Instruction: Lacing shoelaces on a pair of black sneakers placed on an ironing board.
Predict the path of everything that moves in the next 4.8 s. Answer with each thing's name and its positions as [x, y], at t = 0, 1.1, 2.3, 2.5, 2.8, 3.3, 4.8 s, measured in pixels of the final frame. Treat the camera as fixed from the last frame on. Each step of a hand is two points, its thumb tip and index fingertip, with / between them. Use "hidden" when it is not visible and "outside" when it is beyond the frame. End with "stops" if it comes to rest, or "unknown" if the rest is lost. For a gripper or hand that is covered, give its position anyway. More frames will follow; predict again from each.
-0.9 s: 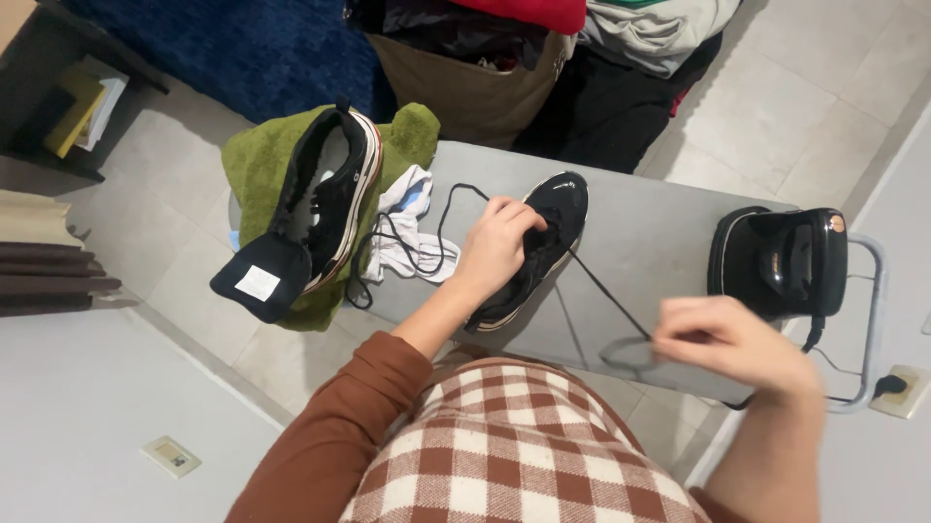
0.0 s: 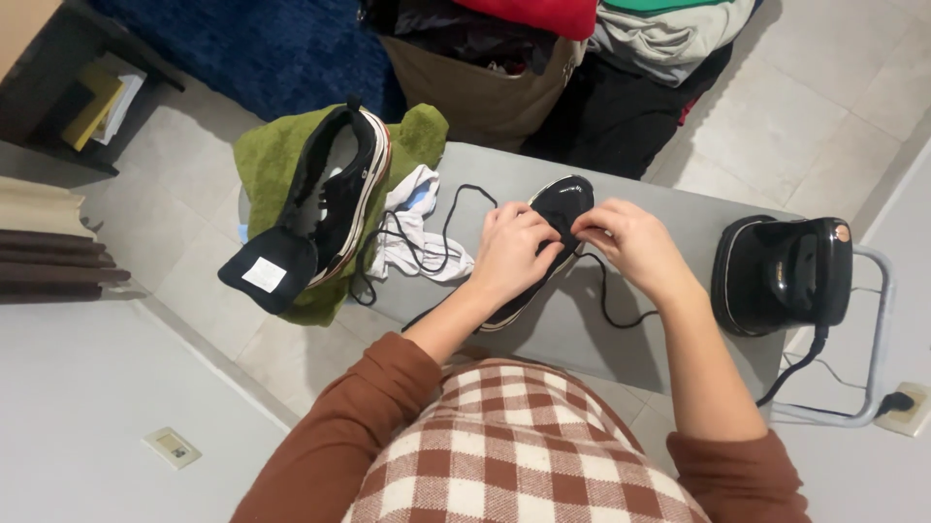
black shoelace: [599, 270] [597, 270] [588, 293] [597, 287] [605, 262] [587, 274] [590, 270]
left hand: [558, 248]/[555, 241] [559, 253]/[551, 247] [612, 361]/[597, 347] [618, 393]/[598, 383] [572, 304]/[589, 298] [560, 258]/[559, 243] [528, 225]/[517, 225]
right hand: [582, 237]/[580, 227] [569, 236]/[560, 225] [684, 258]/[674, 261] [585, 264]/[580, 274] [601, 270]/[597, 273] [572, 274]/[576, 266] [578, 265]/[583, 254]

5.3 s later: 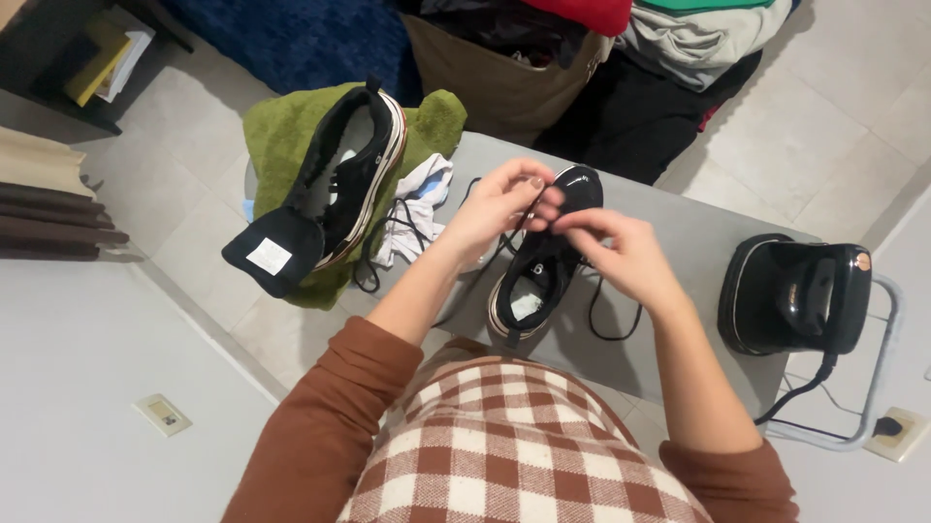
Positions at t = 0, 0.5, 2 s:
black shoelace: [524, 221] [504, 185] [513, 201]
left hand: [536, 185]/[546, 184] [483, 157]/[490, 156] [485, 198]/[493, 191]
right hand: [571, 237]/[566, 221] [633, 198]/[615, 202] [574, 233]/[581, 204]

